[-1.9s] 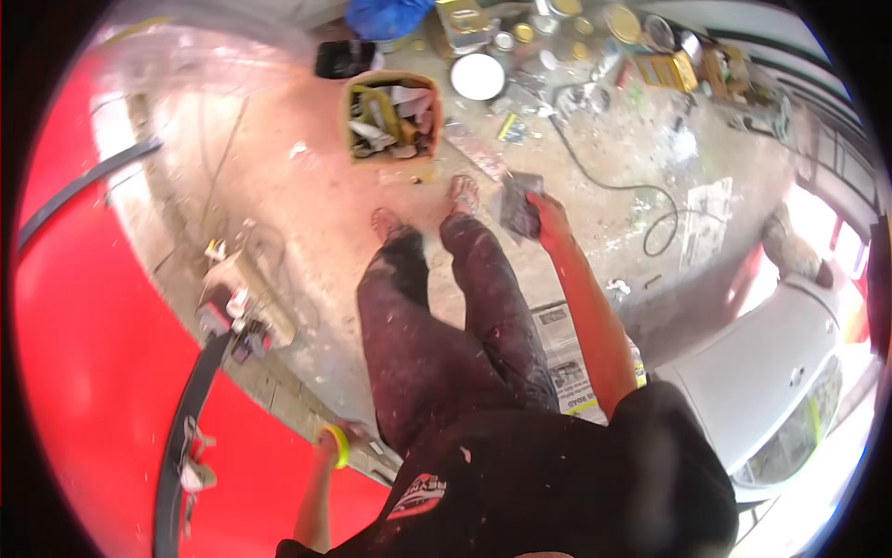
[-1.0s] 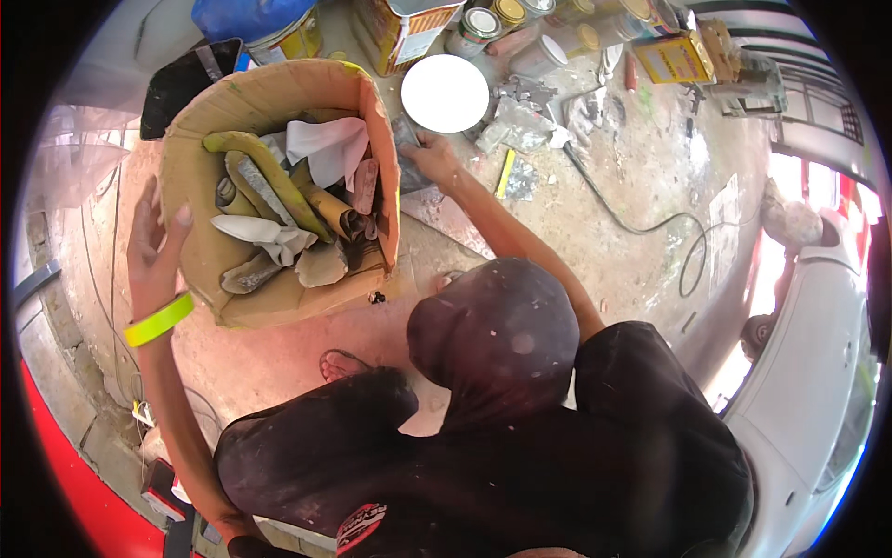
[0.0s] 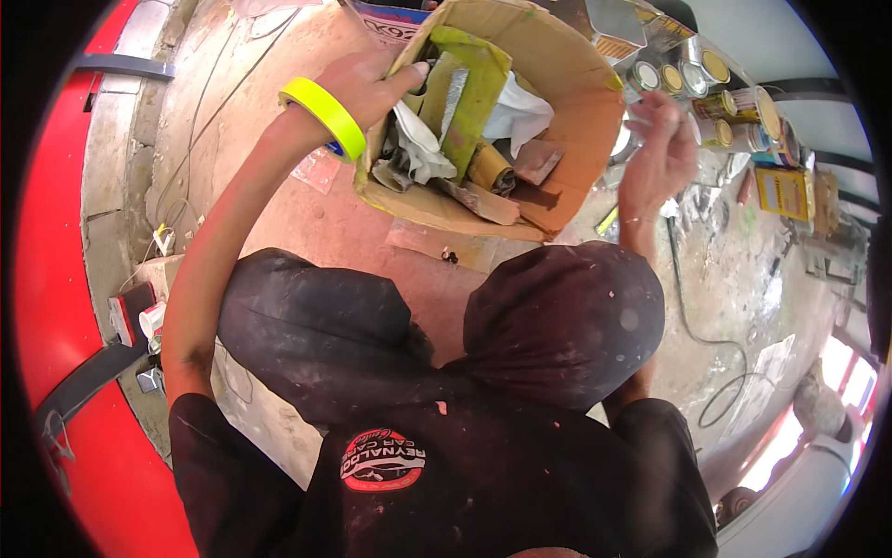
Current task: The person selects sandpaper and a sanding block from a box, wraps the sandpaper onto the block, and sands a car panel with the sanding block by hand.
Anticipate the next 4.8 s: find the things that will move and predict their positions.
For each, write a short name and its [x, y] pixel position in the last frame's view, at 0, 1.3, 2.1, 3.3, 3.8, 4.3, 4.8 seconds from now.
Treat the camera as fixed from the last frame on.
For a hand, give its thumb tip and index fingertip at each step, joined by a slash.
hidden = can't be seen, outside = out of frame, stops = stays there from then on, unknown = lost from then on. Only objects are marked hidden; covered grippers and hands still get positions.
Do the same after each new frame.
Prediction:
open cardboard box: [491, 123] [496, 162] [520, 181] [513, 164] [526, 127] [492, 112] [502, 104]
long gray sandpaper strip with yellow backing: hidden hidden hidden hidden [523, 149] [518, 115] [515, 86]
yellow-green used sandpaper sheet: [471, 98] [458, 240] [523, 204] [501, 123] stops
white rag: [516, 114] [516, 114] hidden [513, 131] [442, 139] stops
left hand: [423, 70]/[404, 61] [407, 120]/[397, 91] [431, 146]/[454, 87] [454, 101]/[438, 84] [457, 86]/[460, 69] [388, 85]/[394, 59] [477, 113]/[503, 21]
right hand: [667, 105]/[654, 93] [495, 280]/[484, 243] [506, 172]/[493, 150] [562, 128]/[575, 124] [586, 127]/[522, 156] [566, 113]/[522, 141] [530, 104]/[491, 111]

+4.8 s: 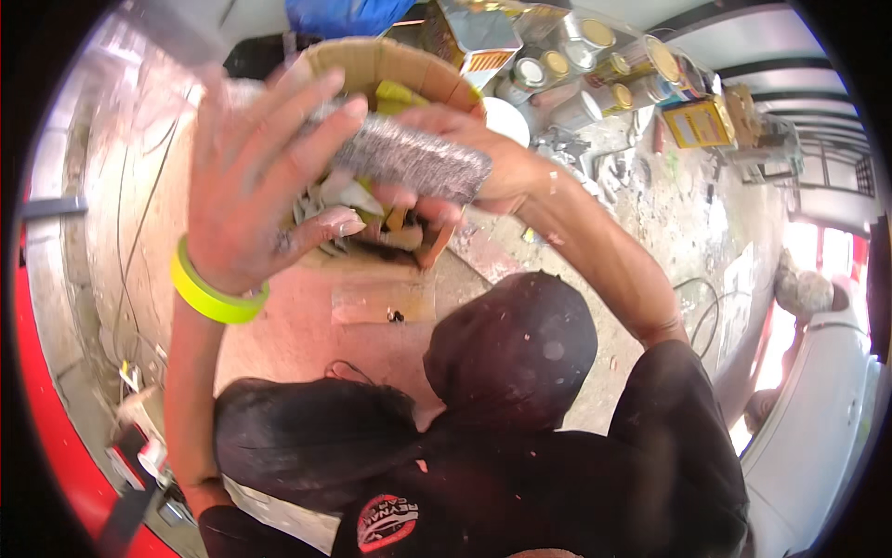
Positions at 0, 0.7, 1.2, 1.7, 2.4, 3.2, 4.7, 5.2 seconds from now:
long gray sandpaper strip with yellow backing: [376, 144] hidden hidden hidden hidden hidden [752, 377] [759, 368]

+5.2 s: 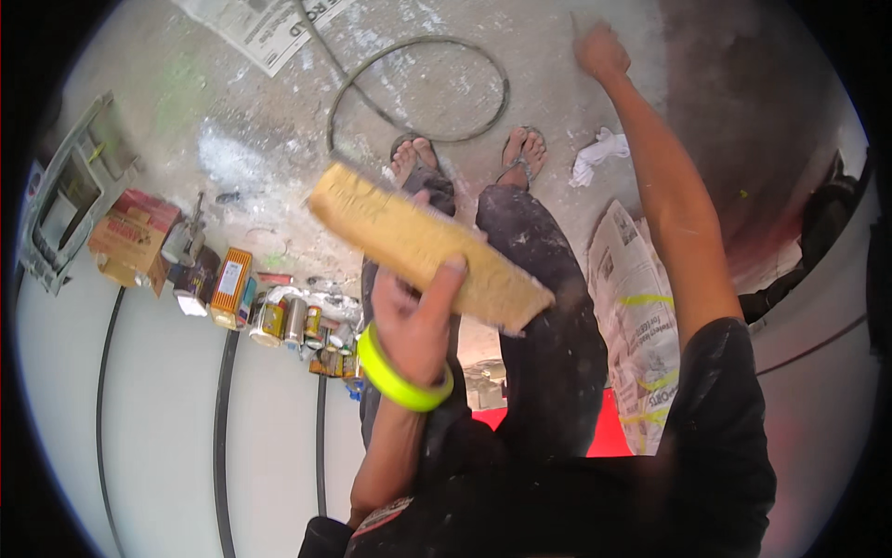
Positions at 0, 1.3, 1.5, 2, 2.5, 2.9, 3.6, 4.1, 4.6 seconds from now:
long gray sandpaper strip with yellow backing: [429, 248] outside outside [516, 526] [543, 509] [540, 480] [596, 449] [621, 434] [672, 421]
left hand: [452, 256]/[430, 213] outside outside/[572, 546] [555, 518]/[560, 507] [565, 500]/[568, 491] [567, 482]/[577, 468] [620, 455]/[623, 444] [655, 447]/[658, 439] [691, 440]/[698, 433]
right hand: [574, 38]/[597, 29] outside outside/[559, 556] [536, 529]/[559, 521] [559, 507]/[563, 493] [550, 478]/[553, 468] [605, 449]/[607, 442] [631, 432]/[632, 426] [685, 420]/[686, 411]

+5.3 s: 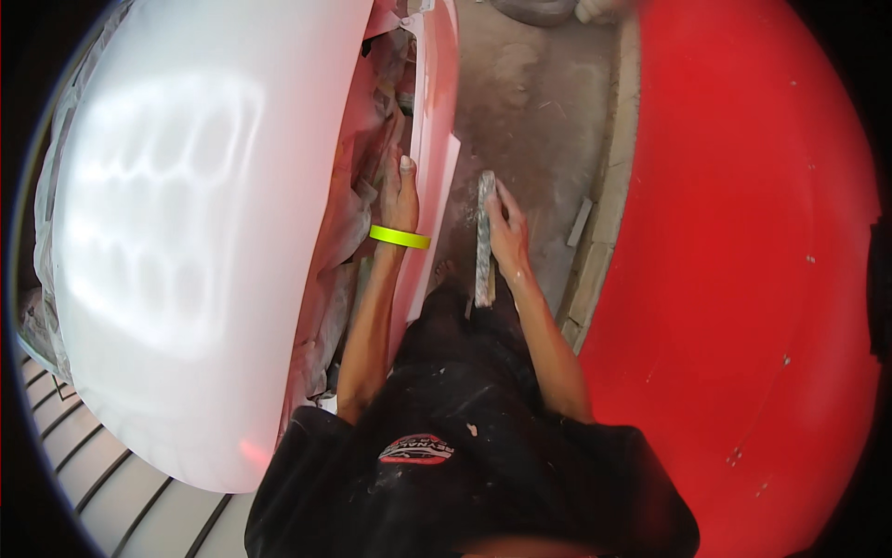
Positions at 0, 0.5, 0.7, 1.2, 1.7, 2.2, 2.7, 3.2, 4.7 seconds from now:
long gray sandpaper strip with yellow backing: [485, 240] [431, 125] [426, 141] [424, 137] [427, 120] [439, 81] [434, 69] [430, 57] [457, 81]
left hand: [404, 164]/[389, 145] [392, 173]/[400, 168] [392, 176]/[402, 172] [394, 182]/[404, 175] [403, 180]/[408, 172] [410, 169]/[416, 166] [413, 175]/[416, 170] [411, 180]/[412, 174] [398, 171]/[399, 171]
right hand: [489, 197]/[494, 180] [427, 98]/[440, 76] [423, 115]/[433, 88] [421, 102]/[427, 81] [425, 93]/[431, 69] [433, 56]/[438, 38] [429, 45]/[435, 28] [423, 36]/[428, 16] [459, 45]/[469, 33]

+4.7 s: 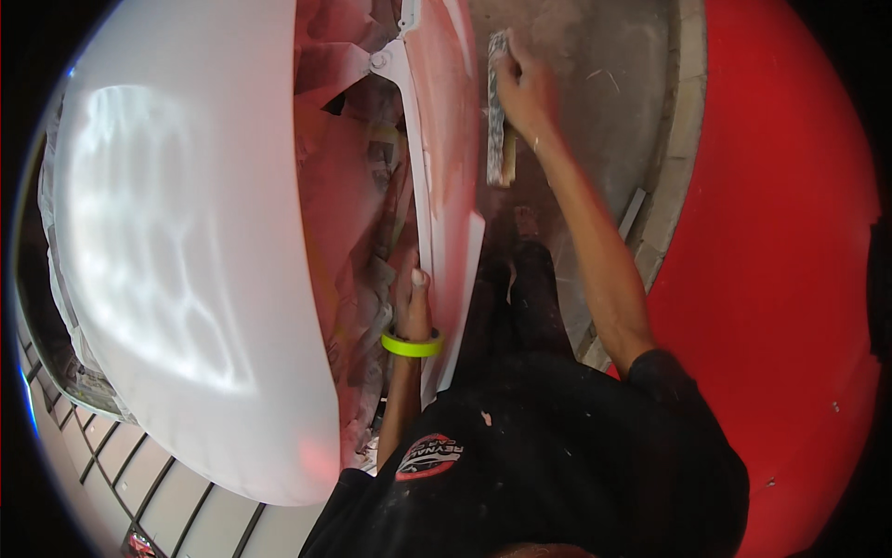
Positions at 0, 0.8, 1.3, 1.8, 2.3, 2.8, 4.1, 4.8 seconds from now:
long gray sandpaper strip with yellow backing: [498, 109] [448, 170] [455, 151] [459, 129] [460, 98] [458, 137] [572, 266] [564, 277]
left hand: [420, 267]/[425, 239] [379, 220]/[432, 185] [387, 215]/[447, 190] [395, 216]/[441, 192] [400, 208]/[440, 187] [411, 213]/[444, 191] [479, 112]/[468, 59] [470, 192]/[477, 147]
right hand: [497, 55]/[511, 30] [444, 122]/[453, 86] [446, 108]/[462, 69] [447, 80]/[456, 43] [449, 57]/[460, 20] [447, 88]/[455, 44] [578, 231]/[578, 224] [573, 239]/[565, 237]

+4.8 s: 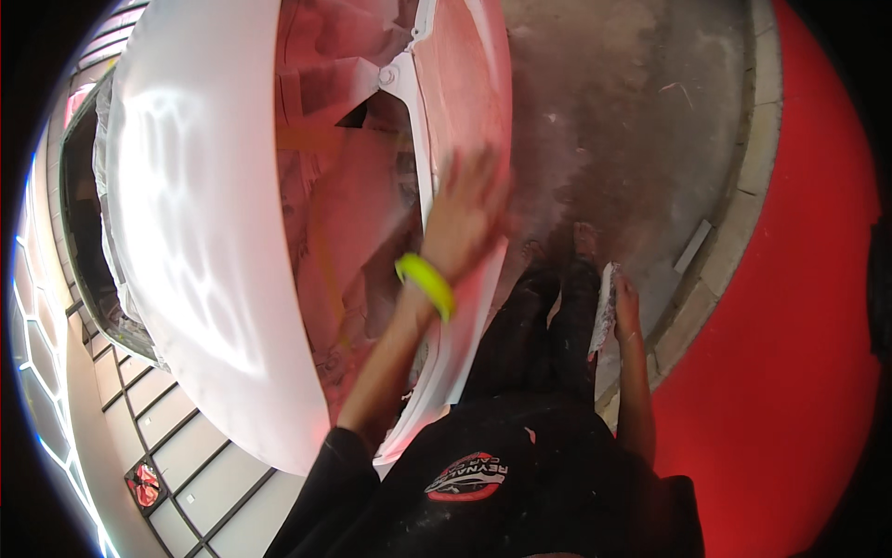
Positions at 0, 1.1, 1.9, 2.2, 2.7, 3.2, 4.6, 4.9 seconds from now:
long gray sandpaper strip with yellow backing: [604, 312] [588, 285] [470, 112] [472, 114] [468, 99] [475, 113] [474, 195] [458, 247]
left hand: [503, 219]/[513, 173] [494, 299]/[491, 258] [435, 162]/[451, 168] [436, 165]/[450, 169] [442, 171]/[455, 169] [436, 168]/[459, 180] [432, 157]/[460, 168] [425, 159]/[453, 170]
right hand: [619, 274]/[611, 270] [608, 244]/[600, 231] [457, 62]/[464, 26] [458, 60]/[469, 26] [460, 52]/[473, 15] [466, 73]/[481, 39] [469, 153]/[499, 111] [458, 203]/[482, 163]

